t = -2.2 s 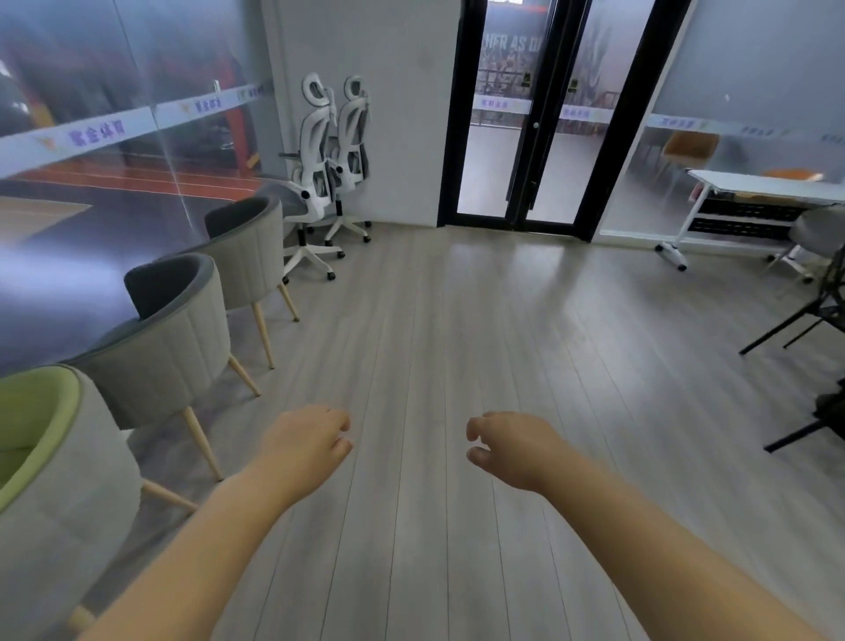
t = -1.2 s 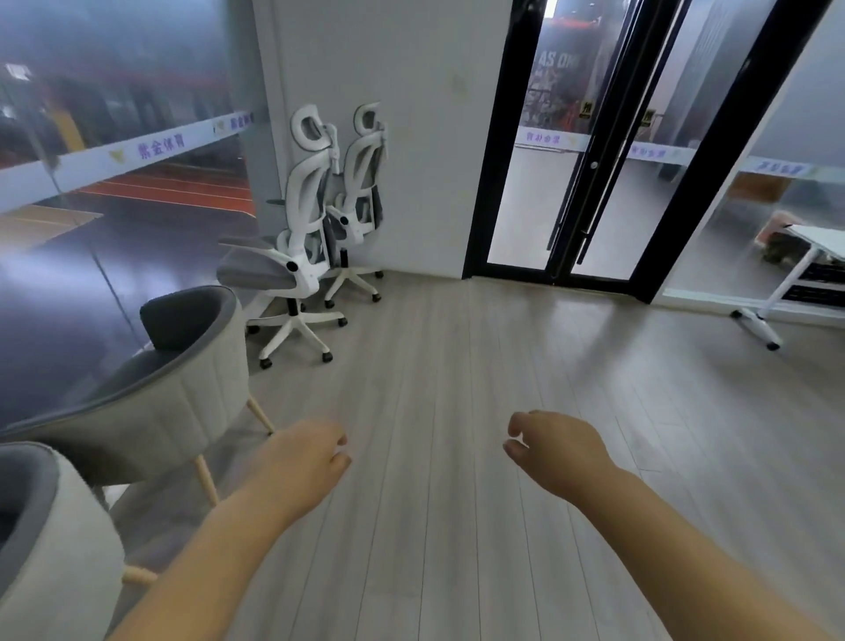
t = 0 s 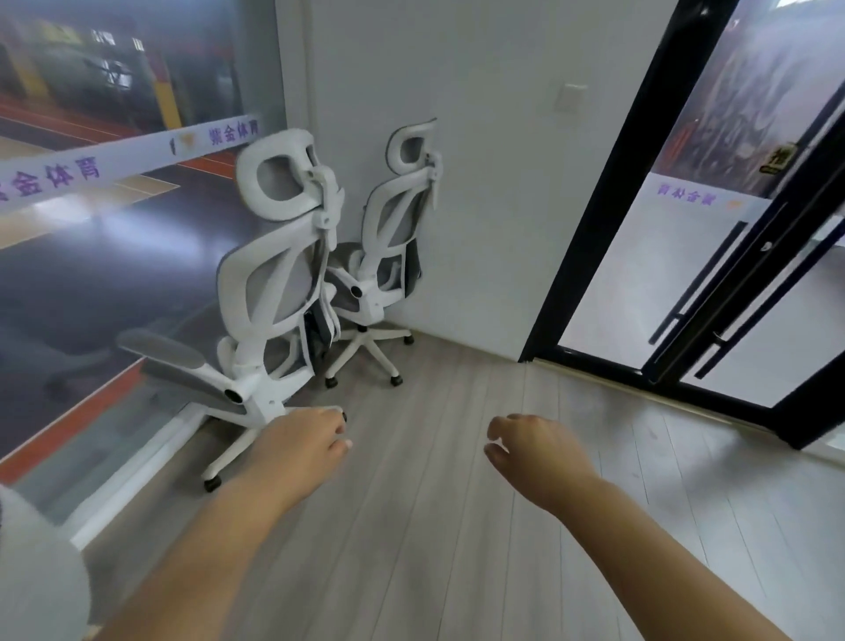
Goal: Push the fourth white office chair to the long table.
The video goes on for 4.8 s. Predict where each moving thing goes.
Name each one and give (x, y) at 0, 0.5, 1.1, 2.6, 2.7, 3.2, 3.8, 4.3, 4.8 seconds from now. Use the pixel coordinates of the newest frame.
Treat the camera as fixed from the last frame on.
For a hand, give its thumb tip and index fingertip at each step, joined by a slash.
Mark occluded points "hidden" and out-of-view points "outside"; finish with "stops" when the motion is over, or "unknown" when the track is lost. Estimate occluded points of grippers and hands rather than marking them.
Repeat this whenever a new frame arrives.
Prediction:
white office chair with gray mesh: (264, 324) (264, 324) (267, 312) (319, 354) (329, 353) (361, 404) (417, 527) outside outside
left hand: (349, 427)/(345, 424) (354, 254)/(349, 255) (320, 226)/(302, 196) (420, 236)/(407, 216) (444, 231)/(432, 230) (519, 305)/(513, 306) (666, 392)/(667, 421) outside unknown
right hand: (484, 435)/(489, 433) (450, 285)/(451, 290) (388, 211)/(389, 218) (428, 203)/(405, 178) (443, 204)/(420, 181) (522, 249)/(487, 228) (651, 316)/(590, 310) (754, 573)/(707, 601) unknown

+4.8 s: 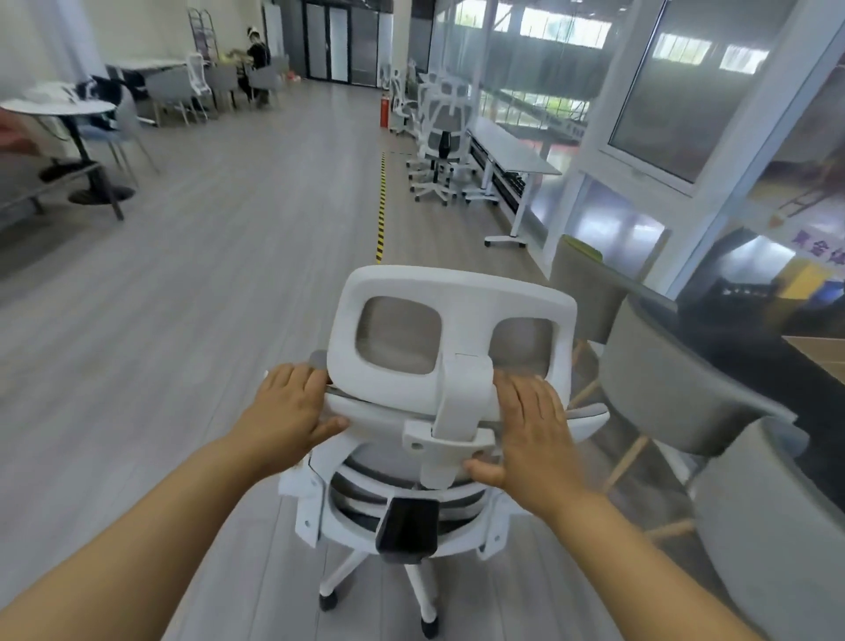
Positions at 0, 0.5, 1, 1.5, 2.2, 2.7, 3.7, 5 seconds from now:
white office chair with gray mesh: (420, 456) (367, 271) (388, 200) (399, 166) (410, 141) (424, 129) (440, 116) (450, 107)
left hand: (348, 417)/(322, 394) (335, 251)/(322, 252) (362, 185)/(352, 190) (382, 158)/(373, 160) (398, 137)/(393, 136) (412, 127)/(408, 125) (432, 111)/(428, 113) (443, 107)/(441, 104)
right hand: (463, 459)/(496, 378) (400, 277)/(425, 243) (408, 208)/(422, 186) (416, 171)/(426, 157) (424, 145)/(432, 129) (435, 131)/(441, 121) (450, 119)/(456, 110) (458, 108)/(463, 100)

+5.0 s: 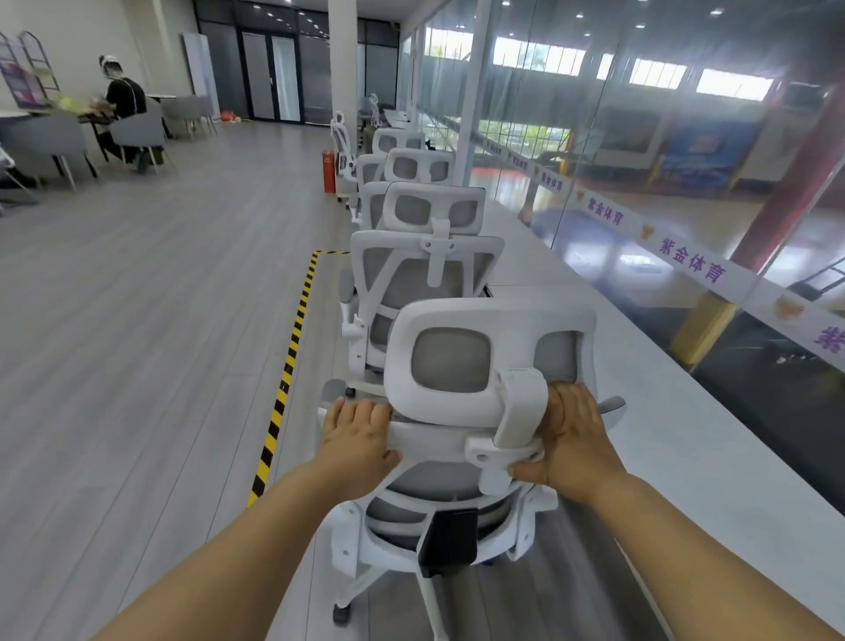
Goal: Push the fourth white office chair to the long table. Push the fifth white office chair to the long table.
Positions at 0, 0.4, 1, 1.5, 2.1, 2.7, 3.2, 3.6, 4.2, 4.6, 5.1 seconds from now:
white office chair with gray mesh: (452, 469) (461, 423) (491, 406) (515, 433) (515, 433) hidden hidden hidden hidden hidden hidden
left hand: (402, 440)/(393, 403) (402, 399)/(393, 369) (411, 387)/(394, 347) (364, 441)/(359, 423) unknown
right hand: (510, 468)/(533, 388) (499, 419)/(524, 354) (511, 395)/(526, 335) (452, 393)/(445, 392) unknown

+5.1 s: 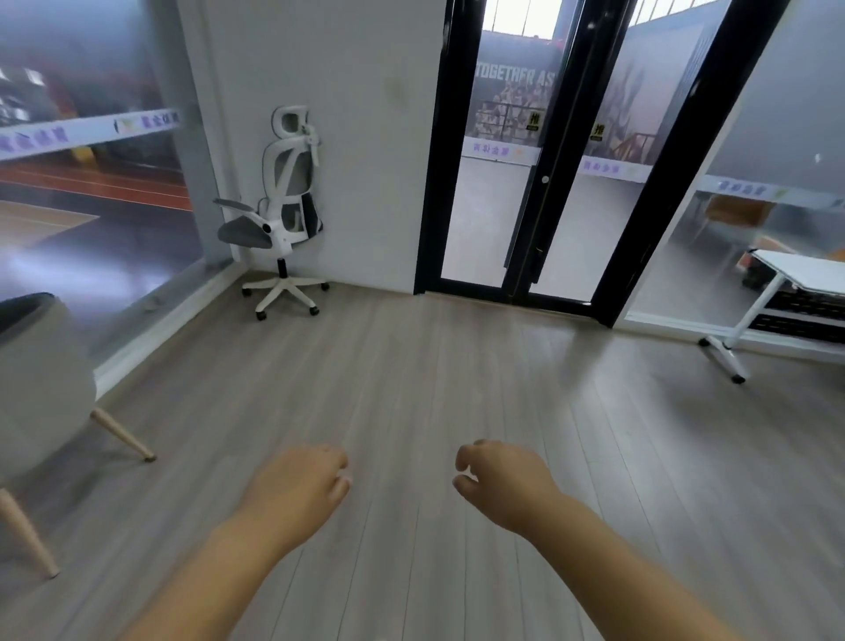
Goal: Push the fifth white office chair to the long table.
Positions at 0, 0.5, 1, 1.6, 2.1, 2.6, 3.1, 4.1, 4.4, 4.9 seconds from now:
white office chair with gray mesh: (281, 214) (281, 214) (281, 214) (281, 214) (281, 214) (281, 214) (281, 210) (287, 224) (297, 228) (309, 241)
left hand: (350, 465)/(347, 458) (400, 290)/(398, 296) (420, 226)/(415, 231) (395, 181)/(391, 186) (374, 151)/(372, 154) (346, 136)/(343, 139) (301, 131)/(292, 128) (315, 143)/(307, 143) (337, 141)/(331, 145) (357, 151)/(353, 151)
right hand: (452, 468)/(457, 461) (456, 291)/(457, 296) (462, 230)/(465, 235) (433, 185)/(435, 189) (408, 161)/(408, 164) (368, 142)/(366, 146) (324, 123)/(323, 126) (330, 140)/(316, 125) (344, 142)/(326, 130) (358, 148)/(337, 133)

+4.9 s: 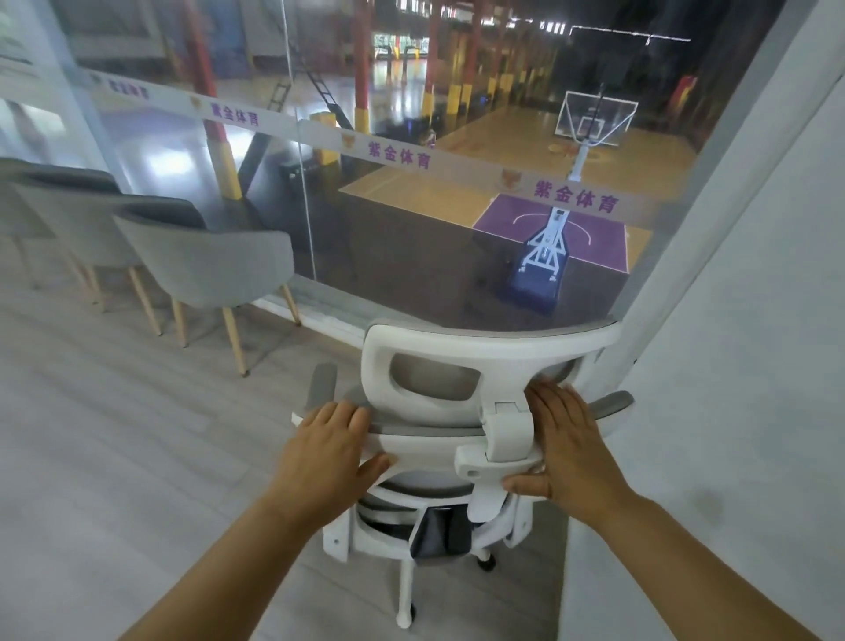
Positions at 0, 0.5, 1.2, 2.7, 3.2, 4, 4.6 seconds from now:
white office chair with gray mesh: (436, 473) (313, 484) (25, 479) outside outside outside outside
left hand: (394, 463)/(370, 439) (128, 517)/(113, 500) outside outside outside outside outside
right hand: (493, 488)/(518, 384) (278, 517)/(311, 399) outside outside outside outside outside

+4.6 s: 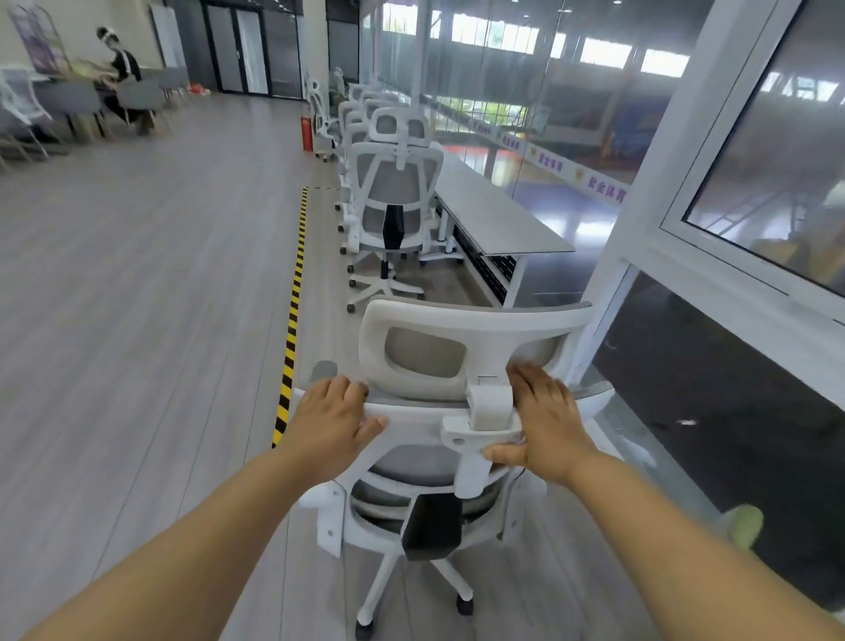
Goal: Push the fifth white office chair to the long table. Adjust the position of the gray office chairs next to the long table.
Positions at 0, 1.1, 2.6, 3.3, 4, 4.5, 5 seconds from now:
white office chair with gray mesh: (436, 456) (406, 226) (423, 188) (467, 327) (467, 327) hidden hidden
left hand: (388, 416)/(369, 398) (384, 202)/(374, 209) (394, 191)/(387, 172) (260, 173)/(261, 175) (226, 149)/(226, 153) (216, 136)/(216, 140) (206, 118)/(207, 122)
right hand: (480, 449)/(503, 361) (424, 224)/(436, 195) (426, 176)/(432, 156) (289, 173)/(290, 176) (270, 163)/(274, 168) (252, 146)/(255, 150) (236, 125)/(239, 129)

